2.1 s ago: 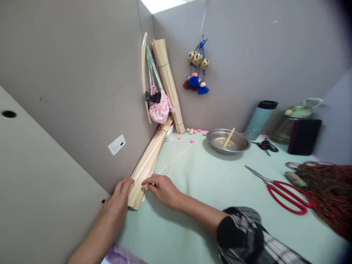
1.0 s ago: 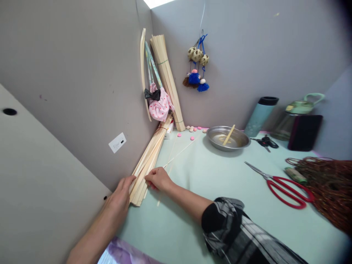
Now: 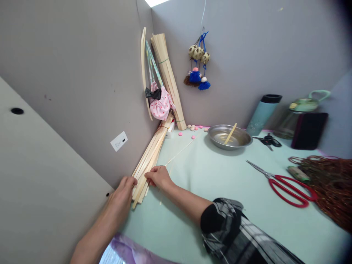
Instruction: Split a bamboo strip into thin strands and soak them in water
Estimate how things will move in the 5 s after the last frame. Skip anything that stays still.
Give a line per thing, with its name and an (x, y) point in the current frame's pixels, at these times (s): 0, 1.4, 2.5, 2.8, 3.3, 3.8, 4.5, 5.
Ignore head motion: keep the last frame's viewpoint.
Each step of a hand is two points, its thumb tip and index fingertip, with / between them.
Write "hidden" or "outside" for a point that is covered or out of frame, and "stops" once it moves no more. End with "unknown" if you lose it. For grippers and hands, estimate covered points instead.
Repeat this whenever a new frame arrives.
fanned bundle of bamboo strips: (151, 158) (153, 158) (155, 161) (155, 161) (155, 161) (155, 162) (155, 161) (171, 159)
left hand: (129, 189)/(136, 188) (142, 188)/(143, 178) (134, 192)/(142, 182) (141, 190)/(143, 183) (145, 194)/(145, 198) (143, 190)/(142, 192) unknown

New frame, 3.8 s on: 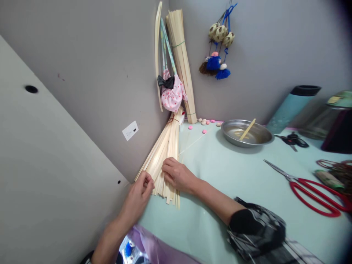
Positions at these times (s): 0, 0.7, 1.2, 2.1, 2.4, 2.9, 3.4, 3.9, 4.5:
long flat bamboo strip: hidden hidden (154, 68) (252, 166) (238, 171) (250, 138) (263, 125) (261, 161) (225, 136)
fanned bundle of bamboo strips: (166, 154) (164, 153) (174, 131) stops
red-handled scissors: (299, 187) (299, 187) (299, 187) (299, 187) (299, 187) (299, 184) (344, 195) (339, 195) (311, 218)
right hand: (165, 172)/(165, 177) (159, 172)/(162, 175) (169, 187)/(162, 181) (250, 182)/(243, 185) (234, 189)/(231, 193) (314, 192)/(303, 186) (349, 202)/(321, 176) outside/(306, 177) (330, 223)/(321, 222)

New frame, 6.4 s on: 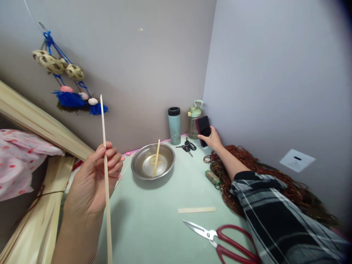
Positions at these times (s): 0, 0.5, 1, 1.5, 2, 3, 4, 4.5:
long flat bamboo strip: (107, 183) (101, 188) (107, 187) (108, 188) (105, 189) (128, 169) (126, 95) (174, 80)
left hand: (107, 148)/(107, 145) (101, 149)/(100, 146) (108, 149)/(107, 149) (109, 149)/(109, 150) (106, 149)/(106, 151) (125, 154)/(127, 151) (156, 165)/(152, 172) (166, 174)/(164, 177)
right hand: (199, 135)/(209, 126) (204, 145)/(210, 134) (209, 137)/(214, 124) (205, 139)/(207, 126) (207, 141)/(208, 129) (160, 230)/(161, 218) (159, 182)/(162, 183) (162, 176)/(168, 176)

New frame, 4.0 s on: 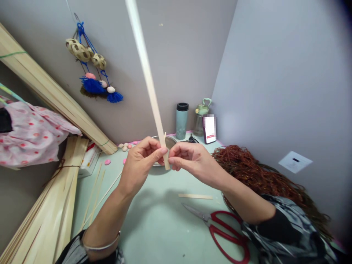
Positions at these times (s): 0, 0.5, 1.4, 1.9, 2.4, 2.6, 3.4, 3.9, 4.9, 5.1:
long flat bamboo strip: (150, 84) (192, 74) (174, 78) (170, 81) (177, 80) (176, 81) (165, 86) (175, 87) (166, 100) (166, 101)
left hand: (168, 147)/(163, 153) (175, 155)/(173, 159) (175, 156)/(172, 158) (175, 157)/(172, 159) (173, 156)/(170, 158) (174, 159)/(171, 160) (177, 160)/(171, 162) (172, 168)/(168, 166) (171, 159)/(169, 160) (173, 161)/(169, 162)
right hand: (169, 161)/(171, 162) (172, 157)/(177, 157) (169, 160)/(175, 157) (169, 160)/(175, 159) (172, 156)/(172, 159) (171, 158)/(174, 161) (172, 165)/(177, 162) (170, 165)/(173, 168) (167, 161)/(173, 165) (166, 162)/(173, 165)

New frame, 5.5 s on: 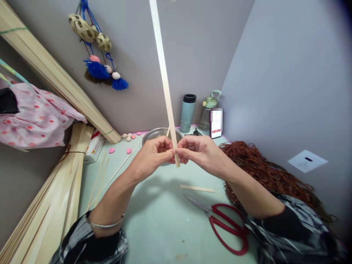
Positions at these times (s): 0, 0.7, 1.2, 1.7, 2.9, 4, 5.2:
long flat bamboo strip: (166, 84) (173, 101) (171, 115) (166, 101) (171, 134) (170, 138) (180, 116)
left hand: (181, 153)/(173, 151) (180, 155)/(174, 154) (181, 156)/(173, 156) (180, 151)/(174, 153) (179, 150)/(175, 153) (179, 153)/(178, 155) (184, 163)/(180, 155)
right hand: (173, 151)/(178, 155) (176, 157)/(180, 157) (175, 155)/(180, 157) (173, 153)/(179, 158) (175, 157)/(181, 160) (173, 157)/(181, 162) (176, 145)/(181, 148)

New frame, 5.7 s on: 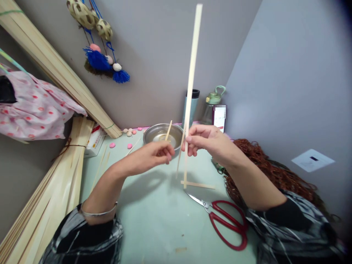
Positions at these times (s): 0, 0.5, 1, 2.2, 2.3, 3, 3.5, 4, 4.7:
long flat bamboo strip: (188, 110) (176, 133) (171, 134) (172, 135) (173, 135) (174, 139) (174, 125) (179, 117) (177, 126)
left hand: (175, 160)/(175, 158) (181, 147)/(175, 147) (178, 158)/(174, 157) (181, 152)/(179, 154) (181, 152)/(179, 154) (178, 145)/(176, 148) (176, 137)/(175, 140) (190, 143)/(184, 143) (192, 147)/(185, 147)
right hand: (184, 139)/(189, 144) (174, 149)/(179, 153) (173, 159)/(181, 162) (173, 153)/(180, 156) (174, 153)/(181, 156) (175, 155)/(180, 155) (178, 146)/(182, 143) (186, 139)/(187, 134) (179, 136)/(183, 140)

